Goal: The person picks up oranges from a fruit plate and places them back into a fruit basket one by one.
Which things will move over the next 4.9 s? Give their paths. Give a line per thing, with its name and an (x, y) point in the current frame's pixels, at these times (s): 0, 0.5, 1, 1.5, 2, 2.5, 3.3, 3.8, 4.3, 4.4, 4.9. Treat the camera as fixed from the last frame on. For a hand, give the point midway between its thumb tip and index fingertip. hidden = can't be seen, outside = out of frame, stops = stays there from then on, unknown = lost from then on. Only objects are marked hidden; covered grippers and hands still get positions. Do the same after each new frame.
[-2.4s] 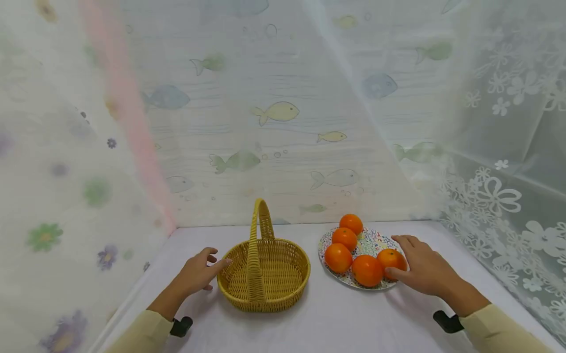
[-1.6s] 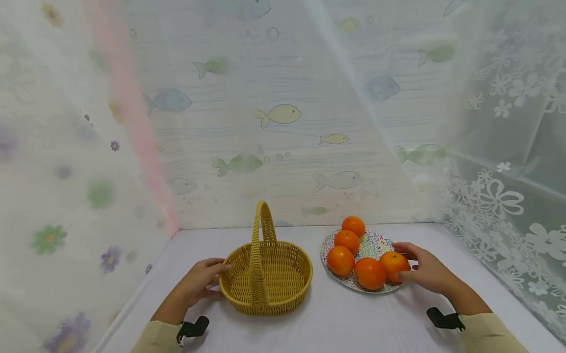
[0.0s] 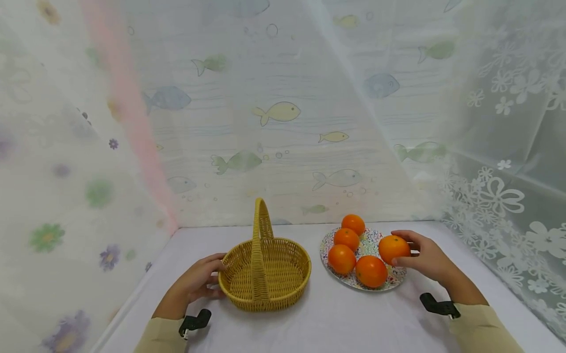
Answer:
orange: (394, 250) (384, 239) (367, 229) (347, 223) (327, 229) (310, 238) (293, 255) (286, 264) (282, 274) (283, 275) (282, 279)
right hand: (387, 245) (379, 234) (361, 224) (343, 220) (322, 225) (307, 235) (289, 253) (283, 264) (280, 272) (279, 273) (279, 277)

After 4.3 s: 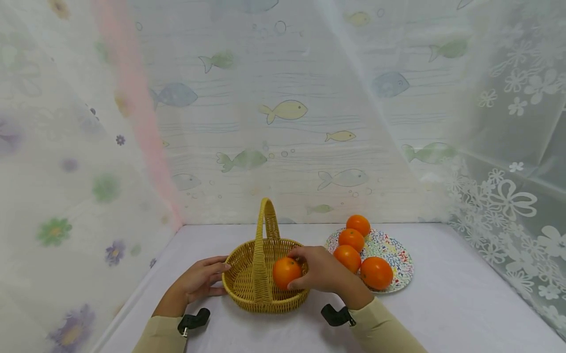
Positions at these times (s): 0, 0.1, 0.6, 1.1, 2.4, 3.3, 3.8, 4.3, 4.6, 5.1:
right hand: (284, 272) (283, 273) (283, 277) (284, 276) (315, 249) (333, 254) (338, 261) stops

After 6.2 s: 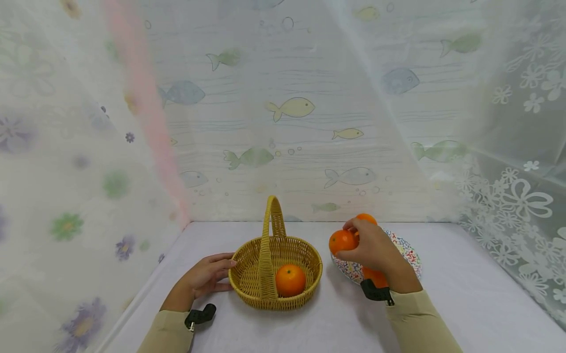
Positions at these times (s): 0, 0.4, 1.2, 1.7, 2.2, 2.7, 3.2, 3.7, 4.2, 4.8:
orange: (343, 244) (337, 243) (325, 238) (312, 236) (308, 241) (302, 246) (301, 252) (299, 255) stops
right hand: (337, 242) (332, 241) (319, 236) (307, 233) (302, 240) (298, 246) (296, 251) (295, 255) stops

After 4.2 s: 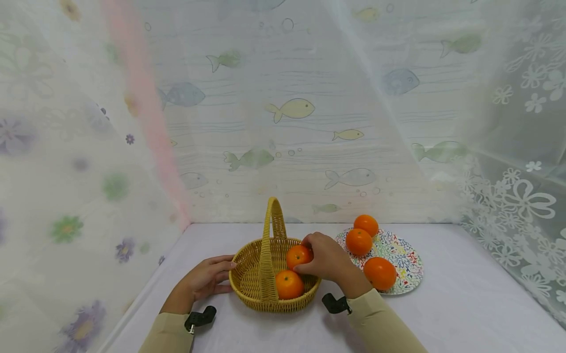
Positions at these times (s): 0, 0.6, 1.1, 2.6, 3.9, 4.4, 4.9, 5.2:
orange: (300, 259) (299, 260) (299, 260) (283, 259) stops
right hand: (295, 258) (295, 259) (295, 260) (326, 237) (354, 236) (355, 239) (356, 241) (354, 236)

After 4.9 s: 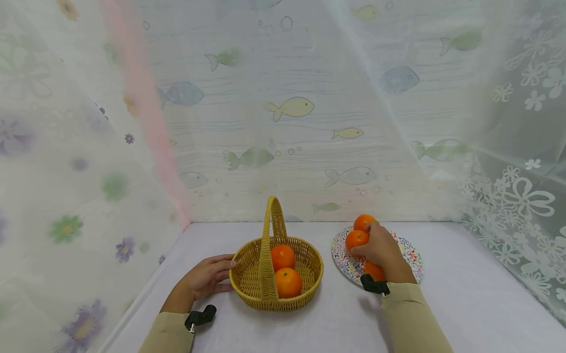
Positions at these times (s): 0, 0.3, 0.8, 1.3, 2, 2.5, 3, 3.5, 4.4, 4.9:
orange: (358, 242) (356, 238) (353, 226) (345, 223) (329, 225) (313, 231) (299, 243) (287, 254) (270, 260) (265, 271)
right hand: (356, 240) (353, 235) (351, 224) (342, 220) (326, 224) (310, 232) (295, 244) (283, 254) (267, 256) (261, 272)

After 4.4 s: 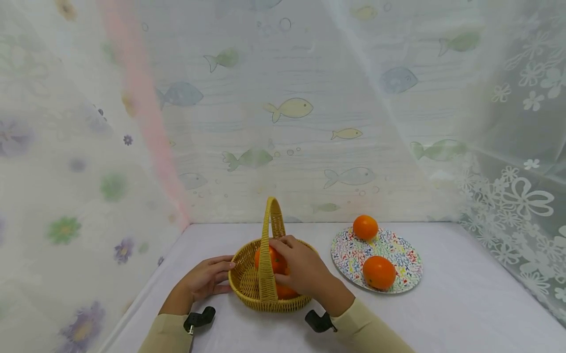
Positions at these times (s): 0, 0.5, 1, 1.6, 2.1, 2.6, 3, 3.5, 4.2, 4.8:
orange: (269, 261) (264, 272) (262, 275) (262, 279) (261, 282) (257, 278) stops
right hand: (266, 257) (260, 273) (263, 279) (264, 281) (264, 281) (273, 274) (302, 268) (342, 260) (366, 270) (368, 272)

